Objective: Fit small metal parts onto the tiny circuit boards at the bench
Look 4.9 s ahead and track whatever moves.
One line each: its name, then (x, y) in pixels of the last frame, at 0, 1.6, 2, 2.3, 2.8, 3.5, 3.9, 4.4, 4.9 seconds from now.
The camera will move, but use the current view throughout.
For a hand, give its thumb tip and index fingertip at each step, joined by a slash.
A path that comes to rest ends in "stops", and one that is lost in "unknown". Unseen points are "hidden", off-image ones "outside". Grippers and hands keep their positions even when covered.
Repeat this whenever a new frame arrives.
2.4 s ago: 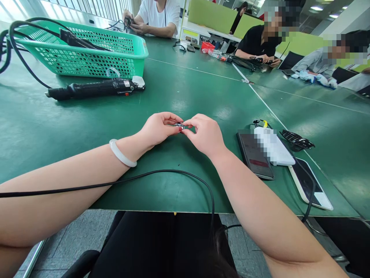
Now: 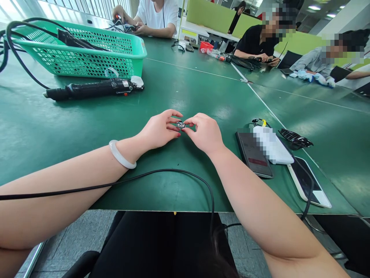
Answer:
tiny blue circuit board: hidden hidden (61, 123) (66, 127) (67, 116) (177, 119) (175, 123) (180, 125) (180, 124)
left hand: (181, 135)/(183, 117) (82, 119)/(88, 118) (65, 125)/(64, 121) (67, 128)/(65, 124) (82, 118)/(81, 113) (180, 116)/(184, 116) (177, 125)/(182, 119) (183, 131)/(187, 121) (185, 131)/(188, 121)
right hand: (184, 128)/(183, 126) (188, 118)/(189, 124) (191, 120)/(189, 123) (191, 120)/(189, 123) (193, 121)/(189, 126) (189, 139)/(184, 136) (185, 135)/(184, 134) (184, 124)/(181, 125) (186, 124)/(185, 131)

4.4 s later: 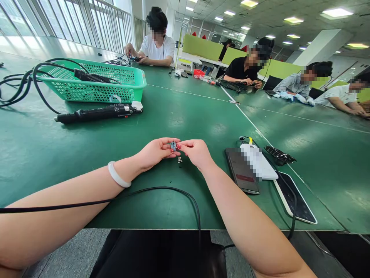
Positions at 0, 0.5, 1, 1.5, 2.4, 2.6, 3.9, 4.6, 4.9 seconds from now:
left hand: (175, 151)/(180, 142) (178, 152)/(181, 142) (177, 151)/(181, 142) (176, 153)/(182, 142) (177, 149)/(179, 140) (178, 151)/(181, 141) (173, 148)/(173, 143) (175, 154)/(174, 147) (176, 156)/(175, 150)
right hand: (177, 145)/(175, 146) (179, 145)/(178, 151) (180, 145)/(179, 153) (181, 145)/(181, 153) (176, 144)/(175, 149) (176, 145)/(175, 148) (178, 157)/(178, 160) (179, 151)/(178, 155) (176, 149)/(174, 153)

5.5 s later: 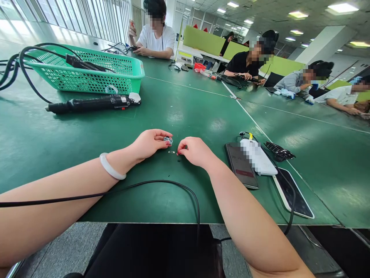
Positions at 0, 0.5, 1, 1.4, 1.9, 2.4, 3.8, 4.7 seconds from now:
right hand: (182, 150)/(179, 155) (179, 151)/(178, 155) (178, 143)/(174, 146) (178, 141)/(173, 145) (178, 141)/(175, 145) (179, 142)/(176, 144) (178, 142)/(170, 133) (179, 162)/(179, 160)

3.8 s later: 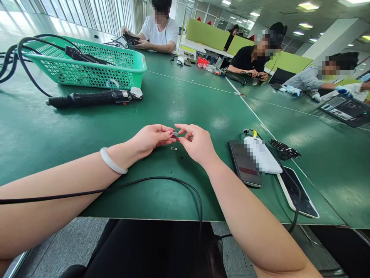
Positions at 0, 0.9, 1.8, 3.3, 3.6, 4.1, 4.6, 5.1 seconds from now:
tiny blue circuit board: (175, 134) (172, 133) (173, 139) (174, 135) (172, 134) (173, 135) (172, 134) (175, 143)
small rectangular metal bracket: (174, 148) (174, 148) (174, 148) (182, 143) (170, 148) (169, 149) (174, 148) (178, 143)
left hand: (175, 132)/(174, 133) (175, 133)/(173, 131) (178, 143)/(173, 137) (175, 135)/(173, 132) (175, 136)/(172, 132) (175, 135)/(173, 132) (174, 136)/(172, 132) (179, 147)/(177, 140)
right hand: (180, 138)/(173, 129) (181, 159)/(182, 157) (184, 136)/(183, 144) (189, 143)/(184, 146) (180, 145)/(176, 147) (174, 148)/(173, 149) (181, 145)/(180, 150) (183, 139)/(181, 144)

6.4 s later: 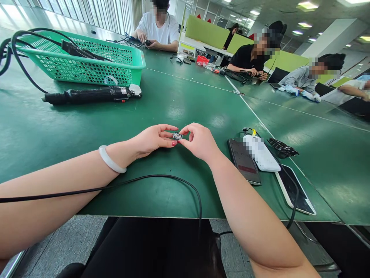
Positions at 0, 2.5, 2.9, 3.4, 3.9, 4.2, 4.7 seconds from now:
tiny blue circuit board: hidden (66, 134) (64, 134) (50, 127) (52, 129) (78, 128) (117, 127)
tiny metal clip: hidden hidden hidden (62, 137) (62, 137) (86, 139) (123, 141)
left hand: (178, 143)/(178, 130) (68, 134)/(67, 130) (69, 134)/(70, 131) (60, 125)/(63, 124) (62, 129)/(61, 129) (82, 126)/(82, 127) (178, 127)/(176, 129)
right hand: (180, 139)/(180, 137) (178, 132)/(175, 131) (178, 134)/(175, 133) (177, 135)/(174, 133) (177, 134)/(174, 133) (177, 134)/(174, 134) (179, 139)/(173, 139)

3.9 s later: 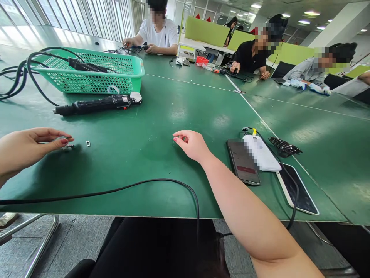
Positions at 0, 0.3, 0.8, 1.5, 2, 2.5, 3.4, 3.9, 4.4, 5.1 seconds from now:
tiny blue circuit board: (64, 139) (85, 137) (119, 134) (162, 131) (167, 136) (171, 135) (170, 135) (165, 131) (165, 134) (168, 137)
tiny metal clip: (72, 147) (92, 147) (125, 147) (167, 148) (166, 148) (166, 148) (166, 148) (166, 148) (165, 148) (169, 136)
left hand: (71, 139)/(71, 139) (89, 135)/(89, 135) (175, 131)/(174, 134) (164, 126)/(167, 126) (170, 138)/(172, 130) (174, 141)/(176, 130) (174, 140)/(176, 129) (167, 130)/(168, 127) (167, 133)/(167, 130) (172, 141)/(169, 134)
right hand: (175, 138)/(173, 137) (175, 139)/(172, 138) (177, 142)/(172, 143) (170, 145)/(169, 148) (176, 134)/(172, 134) (171, 135)/(176, 136) (173, 133)/(173, 137) (174, 140)/(172, 140) (168, 146)/(167, 149) (173, 135)/(171, 138)

